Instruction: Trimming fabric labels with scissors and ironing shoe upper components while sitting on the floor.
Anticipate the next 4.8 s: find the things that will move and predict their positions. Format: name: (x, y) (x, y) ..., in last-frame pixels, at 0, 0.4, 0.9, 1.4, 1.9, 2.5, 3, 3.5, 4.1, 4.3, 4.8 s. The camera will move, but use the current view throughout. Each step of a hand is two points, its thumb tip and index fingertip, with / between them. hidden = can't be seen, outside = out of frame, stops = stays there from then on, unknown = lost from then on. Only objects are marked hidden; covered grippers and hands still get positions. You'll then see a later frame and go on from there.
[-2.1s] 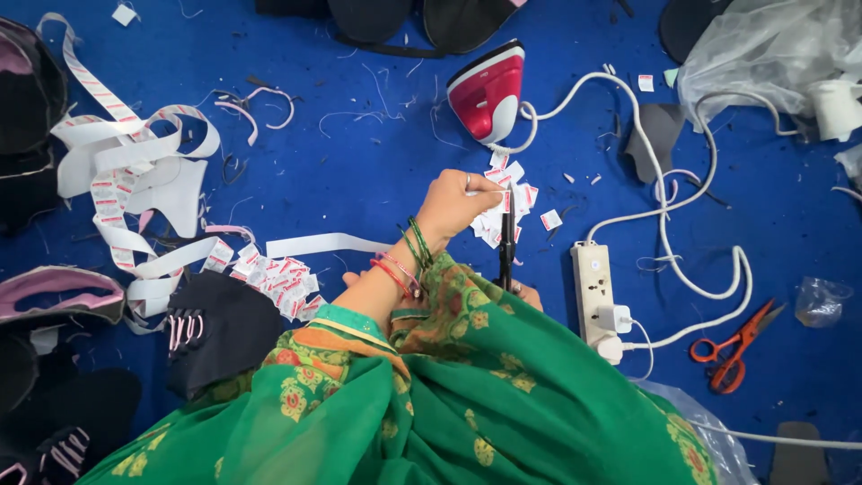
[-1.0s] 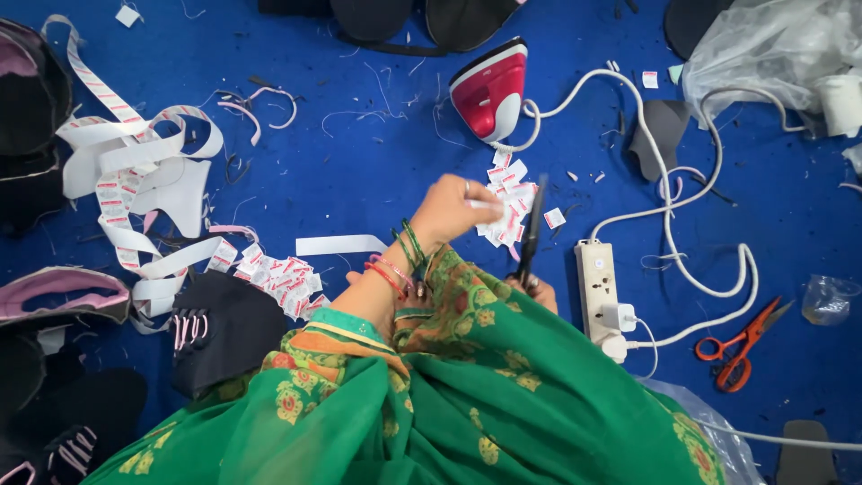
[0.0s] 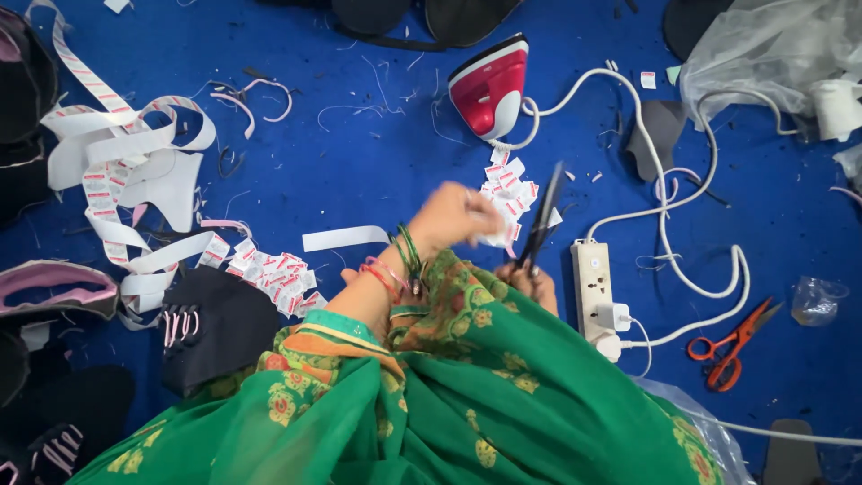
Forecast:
black scissors: (537, 232) (539, 239) (502, 250) (524, 236) (522, 243) (538, 227) (500, 242) (546, 216) (498, 237) (523, 227) (511, 238)
short white printed label strip: (397, 237) (405, 232) (409, 241) (405, 239) (407, 238) (409, 240) (456, 186) (482, 252) (457, 188) (471, 221) (461, 185)
left hand: (499, 224)/(500, 223) (481, 193)/(488, 187) (493, 199)/(493, 193) (495, 228)/(496, 224) (484, 192)/(487, 188) (496, 241)/(497, 238) (477, 186)/(480, 183) (497, 242)/(501, 241) (484, 191)/(482, 189) (492, 214)/(490, 211) (477, 184)/(480, 181)
right hand: (508, 273)/(503, 278) (543, 254)/(539, 260) (512, 274)/(513, 274) (514, 269)/(519, 266) (517, 265)/(509, 268) (514, 266)/(503, 270) (497, 275)/(492, 274) (529, 253)/(525, 247) (489, 283)/(482, 289) (495, 272)/(494, 278) (515, 273)/(492, 276)

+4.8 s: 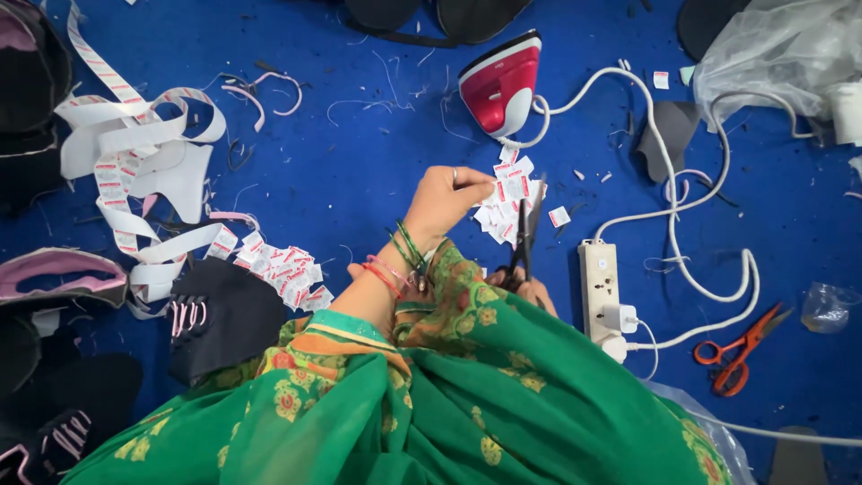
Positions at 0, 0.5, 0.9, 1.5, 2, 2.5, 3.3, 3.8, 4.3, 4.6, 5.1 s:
black scissors: (523, 242) (542, 229) (561, 231) (512, 239) (542, 227) (504, 236) (505, 234) (537, 220) (512, 243) (504, 237) (561, 226)
short white printed label strip: (474, 189) (483, 227) (470, 185) (473, 186) (475, 184) (472, 188) (472, 186) (493, 229) (476, 183) stops
left hand: (491, 188)/(494, 184) (501, 220)/(501, 218) (483, 191)/(491, 182) (489, 192)/(494, 185) (478, 184)/(484, 178) (488, 192)/(490, 188) (490, 190)/(492, 184) (501, 220)/(500, 216) (477, 187)/(483, 180) (486, 195)/(489, 190) (477, 196)/(483, 187)
right hand: (526, 279)/(502, 281) (507, 276)/(502, 282) (558, 255)/(533, 255) (495, 287)/(494, 293) (542, 247)/(513, 254) (492, 283)/(487, 286) (509, 277)/(497, 270) (509, 265)/(505, 276) (530, 272)/(505, 276) (495, 285)/(485, 291) (543, 252)/(522, 258)

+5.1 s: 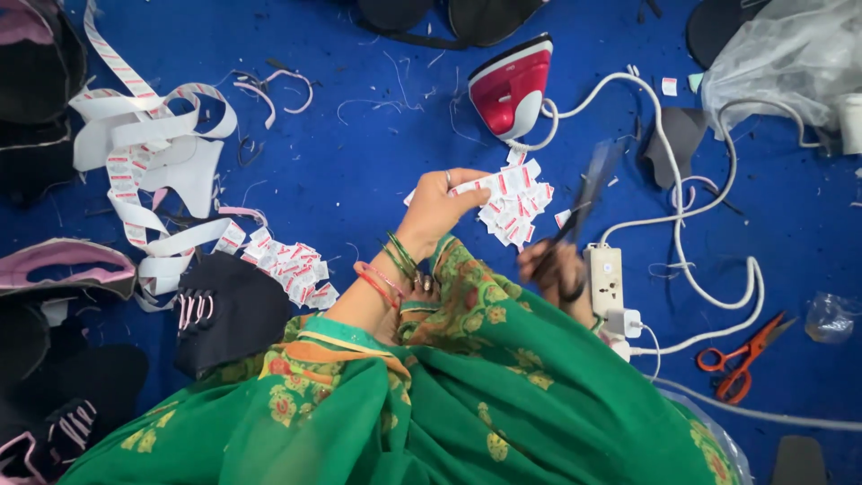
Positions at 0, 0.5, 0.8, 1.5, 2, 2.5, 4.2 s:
black scissors: (572, 224) (513, 234) (566, 219) (515, 237) (577, 226) (514, 239) (557, 321)
short white printed label strip: (485, 185) (494, 190) (504, 242) (497, 195) (502, 202) (502, 199) hidden
left hand: (488, 191)/(494, 183) (498, 190)/(502, 186) (507, 240)/(517, 237) (499, 194)/(500, 191) (495, 198)/(503, 195) (503, 192)/(506, 189) (473, 221)/(486, 195)
right hand: (553, 249)/(531, 256) (502, 283)/(492, 289) (524, 248)/(515, 255) (503, 288)/(495, 293) (573, 244)/(546, 247) (501, 290)/(496, 297) (534, 357)/(532, 355)

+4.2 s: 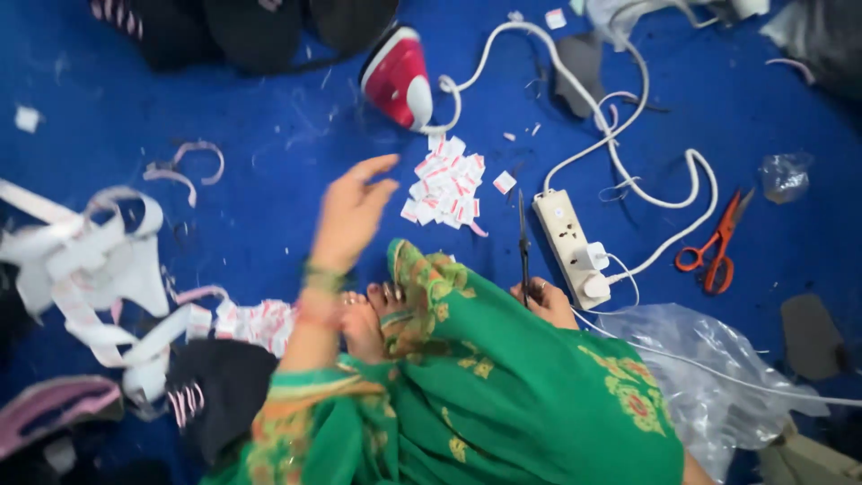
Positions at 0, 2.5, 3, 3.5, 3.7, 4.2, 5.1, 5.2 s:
black scissors: (524, 253) hidden hidden hidden hidden hidden (640, 312) (640, 312)
black shoe upper with pink lining: (57, 415) (10, 451) outside (157, 151) (326, 220) (313, 222) (310, 235) (314, 231)
left hand: (385, 186)/(388, 158) outside outside (162, 251)/(157, 207) (335, 286)/(343, 261) (326, 295)/(328, 267) (291, 254)/(276, 226) (290, 255)/(279, 226)

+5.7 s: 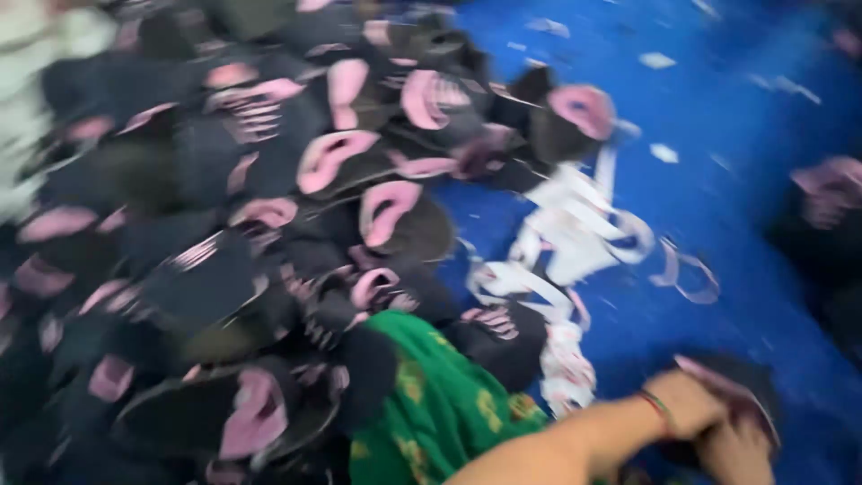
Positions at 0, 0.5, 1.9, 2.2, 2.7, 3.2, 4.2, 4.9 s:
black shoe upper with pink lining: (721, 407) (738, 393) (766, 426) (773, 411) (758, 433) (758, 424) (757, 421) (768, 422)
small white cut label: hidden hidden (609, 340) (653, 364) (747, 416) (756, 397) (776, 409) (783, 412)
left hand: (716, 423)/(723, 417) (721, 413)/(738, 399) (612, 339)/(616, 332) (619, 321)/(613, 321) (736, 402)/(754, 397) (760, 387)/(766, 388) (775, 404)/(777, 398) (741, 415)/(783, 410)
right hand: (698, 420)/(703, 394) (723, 429)/(737, 395) (710, 457)/(763, 430) (723, 448)/(774, 425) (723, 443)/(777, 422) (723, 443)/(784, 431) (727, 444)/(791, 423) outside

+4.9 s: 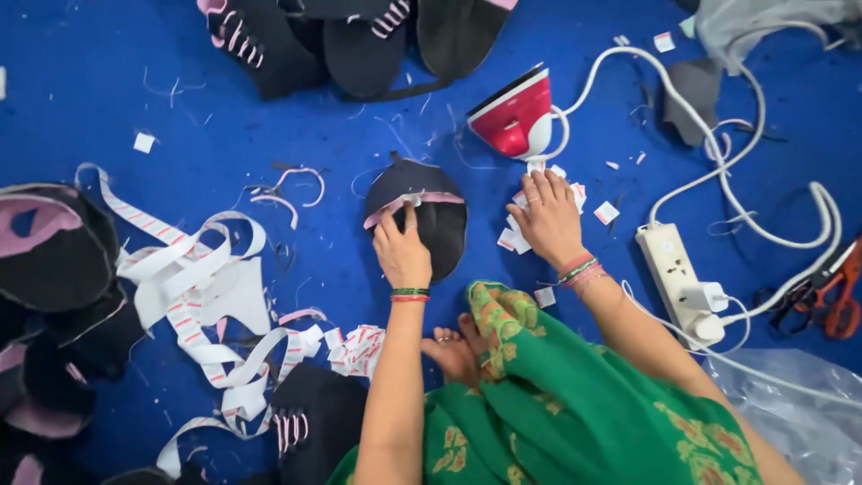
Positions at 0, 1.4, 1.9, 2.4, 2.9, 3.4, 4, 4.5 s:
red and white iron: (515, 116) (515, 116) (515, 116) (503, 233) (465, 208) (473, 222) (472, 244) (446, 221)
left hand: (409, 233)/(410, 201) (406, 229)/(405, 197) (408, 229)/(398, 201) (422, 235)/(401, 195) (419, 242)/(408, 208) (408, 235)/(383, 204) (393, 235)/(386, 204) (396, 232)/(386, 197)
right hand: (509, 207)/(523, 177) (443, 218)/(417, 194) (511, 180)/(538, 159) (485, 217)/(501, 169) (422, 222)/(427, 199) (428, 226)/(434, 205) (433, 230)/(450, 201) (410, 225)/(418, 201)

